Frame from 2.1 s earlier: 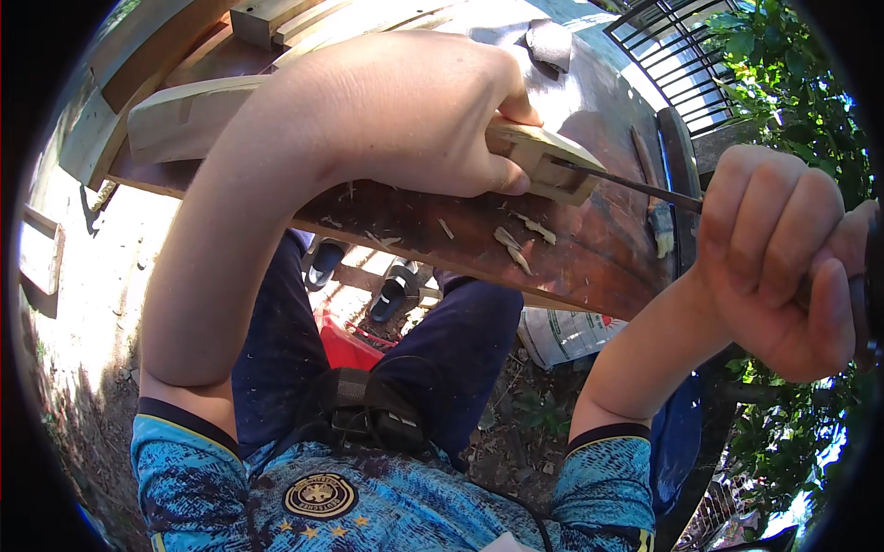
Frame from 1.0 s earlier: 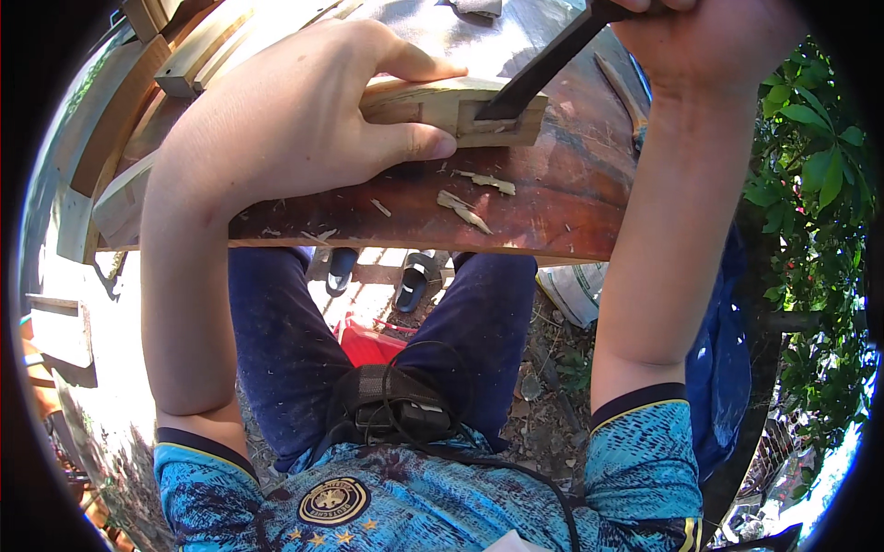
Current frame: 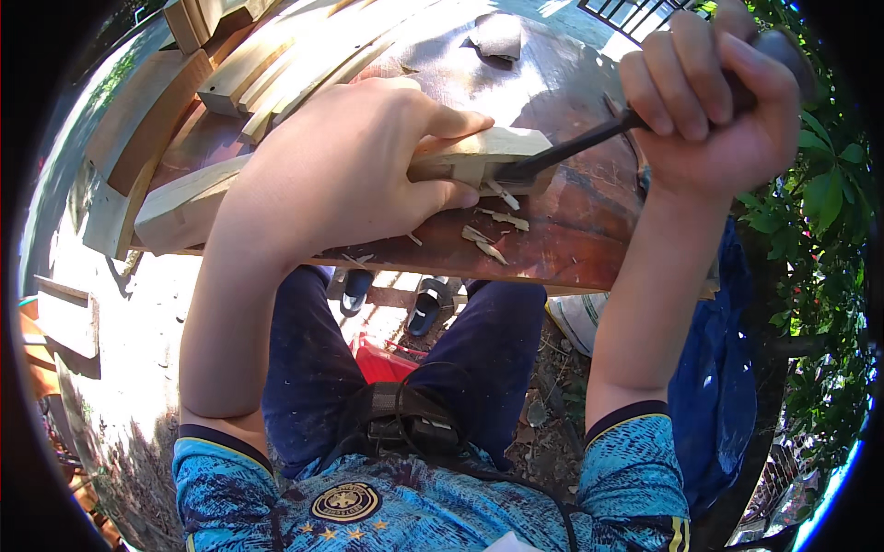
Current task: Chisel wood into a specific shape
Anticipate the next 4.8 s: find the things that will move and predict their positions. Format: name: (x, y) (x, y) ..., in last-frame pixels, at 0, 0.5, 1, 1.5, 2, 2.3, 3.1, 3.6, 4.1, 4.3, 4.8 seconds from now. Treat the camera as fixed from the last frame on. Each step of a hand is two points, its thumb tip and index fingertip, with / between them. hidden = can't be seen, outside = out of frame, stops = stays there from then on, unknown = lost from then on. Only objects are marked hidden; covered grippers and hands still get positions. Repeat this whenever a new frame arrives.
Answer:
curved wooden piece with mortises: (431, 157) (427, 160) (450, 174) (432, 150) (431, 151) (426, 145) (432, 153) (422, 146) (424, 166) (427, 174) (457, 170)
chisel with wooden handle: (624, 121) (589, 120) (573, 169) (628, 142) (631, 106) (620, 86) (635, 148) (619, 83) (592, 102) (600, 130) (640, 161)
left hand: (440, 187)/(467, 114) (438, 185)/(466, 116) (423, 199)/(482, 125) (448, 183)/(450, 121) (453, 182)/(466, 113) (452, 185)/(446, 114) (445, 183)/(440, 115) (454, 178)/(444, 111) (439, 200)/(469, 130) (438, 206)/(488, 130) (435, 204)/(477, 132)
right hand: (751, 50)/(750, 62) (759, 82)/(757, 108) (722, 122)/(718, 144) (786, 168)/(779, 182) (753, 58)/(754, 72) (723, 16)/(727, 30) (737, 130)/(740, 137) (703, 38)/(708, 47) (698, 45)/(702, 52) (727, 130)/(727, 125) (791, 130)/(784, 127)

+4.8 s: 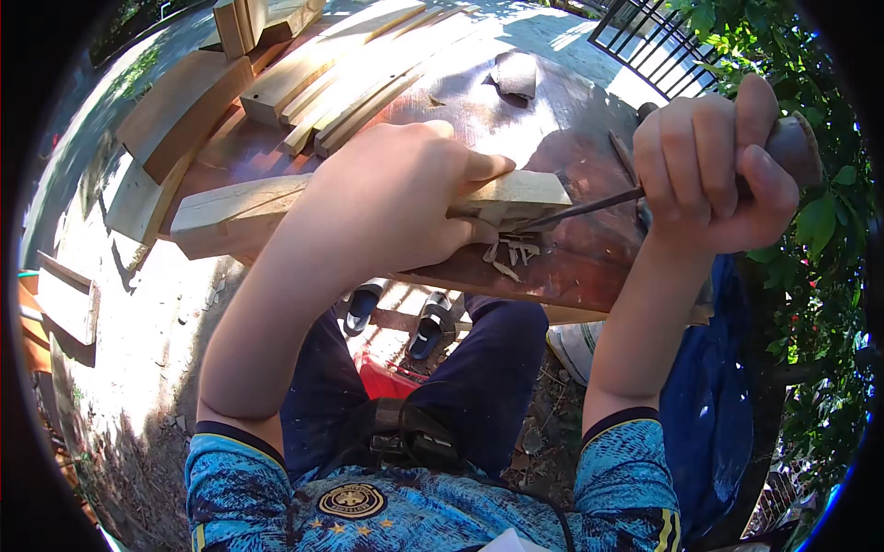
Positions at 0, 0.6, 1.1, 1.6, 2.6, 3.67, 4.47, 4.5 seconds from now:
curved wooden piece with mortises: (477, 197) (301, 194) (481, 176) (494, 182) (304, 216) (291, 218) (298, 215) (298, 215)
chisel with wooden handle: (635, 193) (614, 191) (618, 136) (605, 143) (609, 207) (612, 249) (612, 231) (608, 230)
left hand: (456, 226)/(496, 164) (476, 208)/(470, 163) (474, 203)/(465, 150) (458, 204)/(486, 154) (468, 225)/(498, 157) (461, 229)/(493, 159) (456, 223)/(490, 157) (456, 223)/(490, 156)
right hand: (760, 160)/(756, 159) (744, 222)/(749, 212) (724, 71)/(730, 85) (692, 53)/(713, 84) (728, 204)/(723, 211) (723, 289)/(732, 270) (719, 239)/(727, 232) (713, 244)/(720, 240)

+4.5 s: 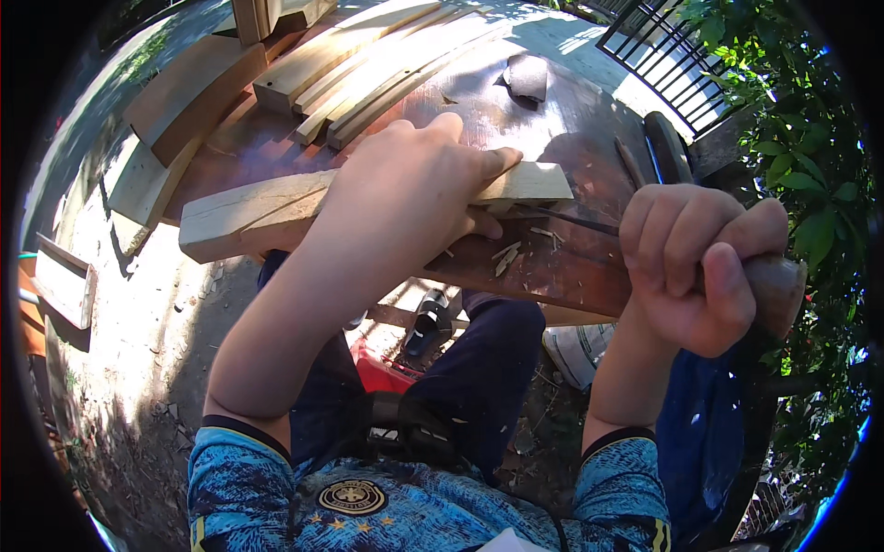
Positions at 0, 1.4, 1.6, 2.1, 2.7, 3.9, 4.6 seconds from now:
curved wooden piece with mortises: (307, 204) outside (478, 44) (525, 212) (509, 205) (458, 221) (454, 219)
chisel with wooden handle: (617, 232) (661, 279) (673, 285) (678, 300) (683, 222) (459, 276) (455, 248)
left hand: (464, 220)/(501, 156) outside outside (485, 177)/(378, 102) (354, 240)/(384, 162) (365, 237)/(439, 174) (390, 235)/(436, 182)
right hand: (717, 251)/(723, 247) (737, 273)/(728, 283) (744, 286)/(735, 293) (748, 331)/(741, 326) (781, 283)/(772, 266) (612, 461)/(602, 407) (622, 331)/(605, 354)

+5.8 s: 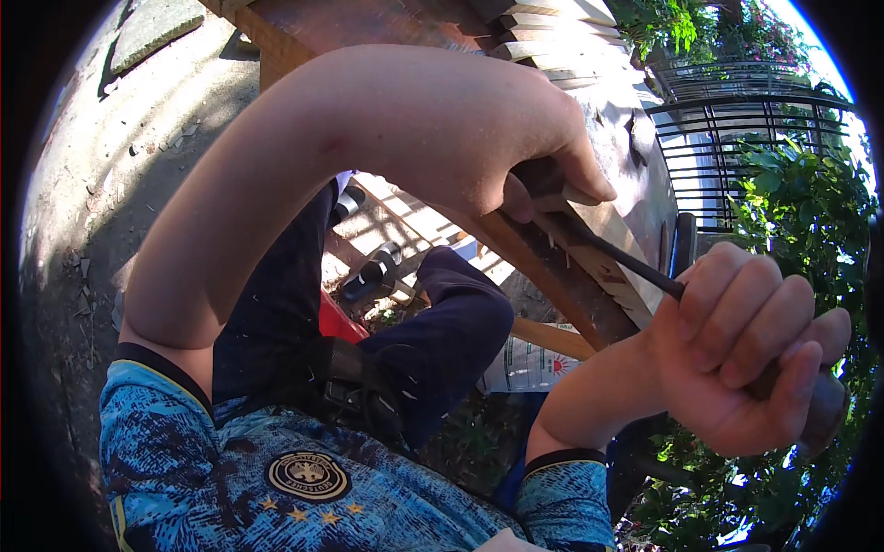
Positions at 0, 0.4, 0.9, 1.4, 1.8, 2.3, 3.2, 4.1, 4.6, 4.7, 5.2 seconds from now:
curved wooden piece with mortises: (597, 235) (595, 243) (597, 237) (611, 231) (613, 229) (617, 230) (615, 225) (618, 225) (621, 229) (619, 231) (612, 228)
chisel with wooden handle: (674, 288) (685, 329) (683, 313) (678, 296) (676, 290) (676, 313) (682, 324) (664, 298) (674, 313) (676, 323) (686, 284)
left hand: (492, 201)/(595, 190) (497, 192)/(594, 182) (518, 209)/(614, 197) (509, 189)/(600, 186) (500, 200)/(606, 182) (490, 193)/(608, 184) (493, 192)/(599, 183) (507, 192)/(602, 179) (483, 176)/(597, 180) (490, 176)/(589, 177) (520, 202)/(609, 189)
right hand: (818, 367)/(776, 387) (779, 450)/(748, 440) (781, 419)/(744, 421) (777, 405)/(764, 396) (786, 363)/(767, 375) (749, 437)/(742, 416) (754, 432)/(742, 419) (719, 420)/(732, 397) (730, 448)/(737, 424) (734, 456)/(738, 429) (781, 375)/(774, 368)

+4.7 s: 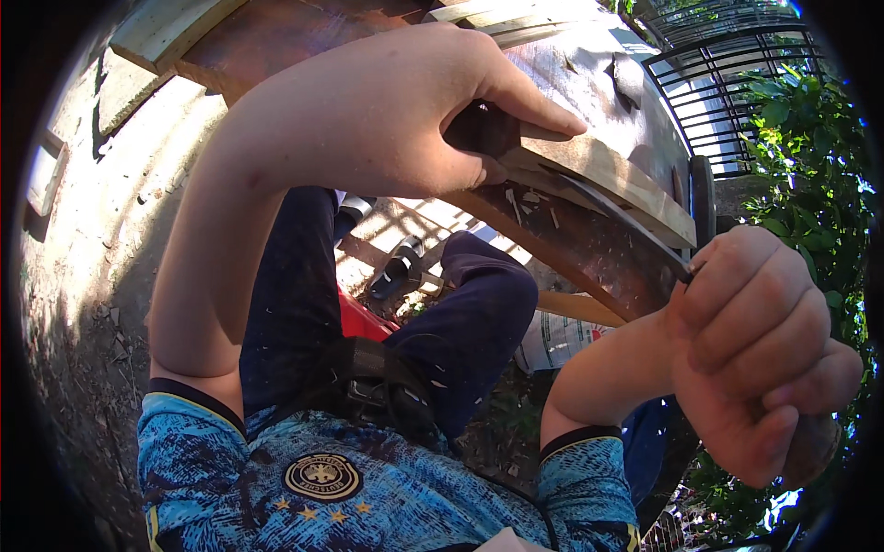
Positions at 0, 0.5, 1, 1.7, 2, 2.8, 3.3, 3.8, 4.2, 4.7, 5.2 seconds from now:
curved wooden piece with mortises: (605, 177) (582, 170) (584, 178) (603, 172) (599, 170) (608, 176) (613, 174) (621, 181) (600, 180) (613, 171) (608, 156)
chisel with wooden handle: (681, 270) (690, 223) (703, 260) (683, 246) (685, 244) (708, 270) (731, 245) (715, 215) (727, 215) (721, 126) (701, 220)
left hand: (451, 147)/(559, 125) (470, 164)/(574, 130) (513, 150)/(583, 111) (438, 159)/(547, 143) (450, 157)/(564, 138) (468, 151)/(571, 125) (491, 165)/(557, 116) (466, 213)/(528, 137) (463, 228)/(517, 142) (488, 197)/(549, 131) (454, 145)/(568, 118)
right hand: (766, 435)/(771, 398) (818, 324)/(810, 315) (796, 390)/(780, 375) (797, 356)/(788, 347) (801, 372)/(793, 357) (793, 356)/(801, 327) (837, 326)/(822, 313) (826, 244)/(813, 238) (855, 288)/(832, 274) (858, 214)/(810, 146) (792, 454)/(811, 338)

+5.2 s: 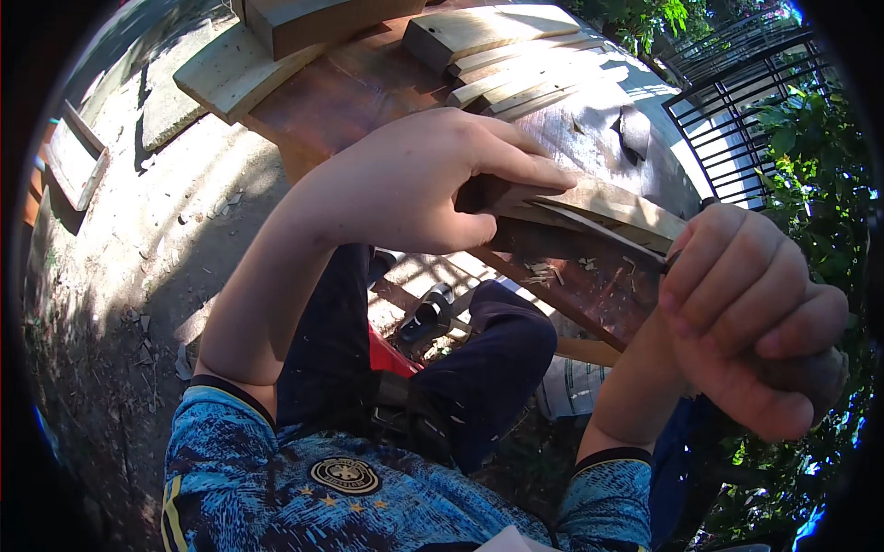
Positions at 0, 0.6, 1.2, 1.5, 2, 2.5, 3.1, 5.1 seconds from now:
curved wooden piece with mortises: (601, 211) (590, 212) (586, 202) (595, 210) (588, 210) (585, 207) (575, 212) (586, 207)
chisel with wooden handle: (659, 261) (630, 256) (620, 225) (648, 263) (648, 233) (641, 234) (629, 238) (645, 213)
left hand: (473, 206)/(568, 180) (471, 200)/(566, 183) (463, 203)/(550, 176) (473, 203)/(563, 179) (483, 199)/(574, 183) (480, 195)/(561, 178) (497, 208)/(572, 169) (509, 191)/(552, 144)
right hand: (763, 461)/(769, 350) (735, 392)/(735, 335) (754, 264)/(737, 248) (753, 374)/(745, 340) (786, 298)/(770, 270) (774, 310)/(755, 281) (768, 343)/(752, 301) (754, 194)/(727, 189)

